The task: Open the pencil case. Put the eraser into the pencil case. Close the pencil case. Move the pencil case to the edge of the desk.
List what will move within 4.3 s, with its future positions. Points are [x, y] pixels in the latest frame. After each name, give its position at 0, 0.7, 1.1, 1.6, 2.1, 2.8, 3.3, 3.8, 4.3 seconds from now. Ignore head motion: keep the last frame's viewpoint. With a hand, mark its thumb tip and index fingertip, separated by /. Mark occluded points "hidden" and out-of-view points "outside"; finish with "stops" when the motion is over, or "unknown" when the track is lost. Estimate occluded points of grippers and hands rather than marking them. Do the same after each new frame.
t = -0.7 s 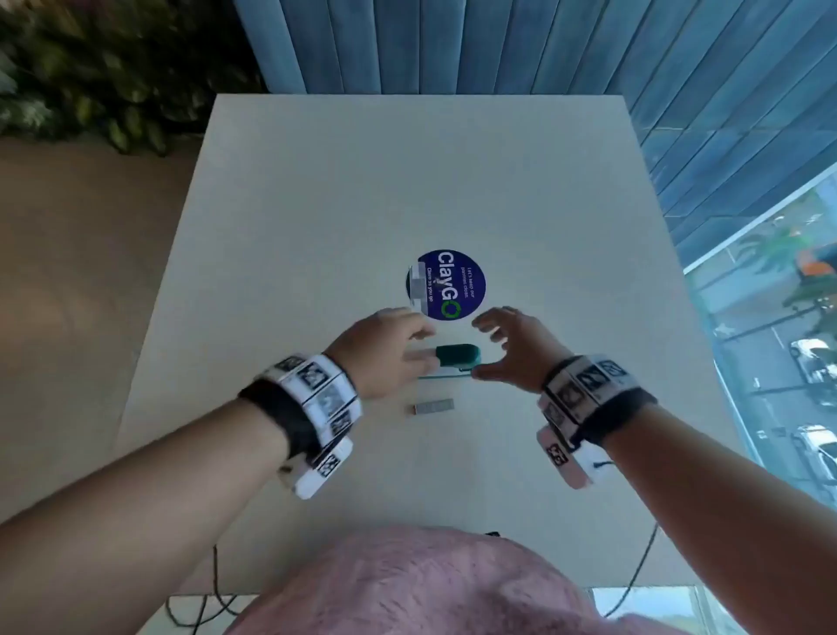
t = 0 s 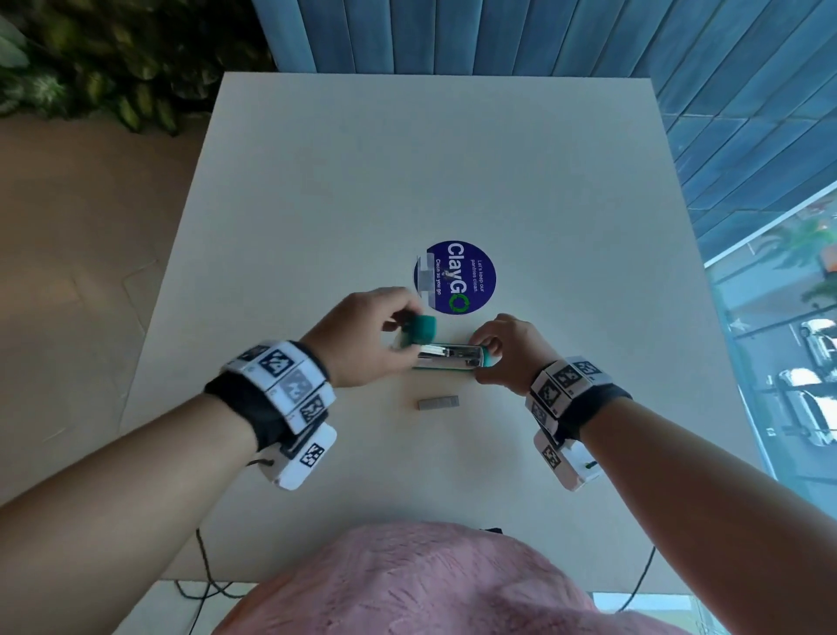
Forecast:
teal and white stapler-like case: [439, 352] [410, 357] [406, 358] [402, 356] [401, 356] [414, 355] [453, 351] [455, 353] [444, 353]
small gray strip of staples: [437, 402] [437, 402] [434, 406] hidden hidden [455, 354] hidden hidden hidden
left hand: [416, 350]/[421, 325] [325, 378]/[329, 357] [325, 376]/[329, 359] [325, 377]/[330, 358] [324, 377]/[329, 357] [327, 363]/[333, 339] [458, 359]/[466, 335] [466, 365]/[469, 340] [416, 365]/[412, 345]
right hand: [476, 375]/[472, 349] [467, 369]/[469, 340] [436, 413]/[424, 403] [451, 356]/[448, 353] [454, 362]/[446, 351] [476, 371]/[480, 351] stops

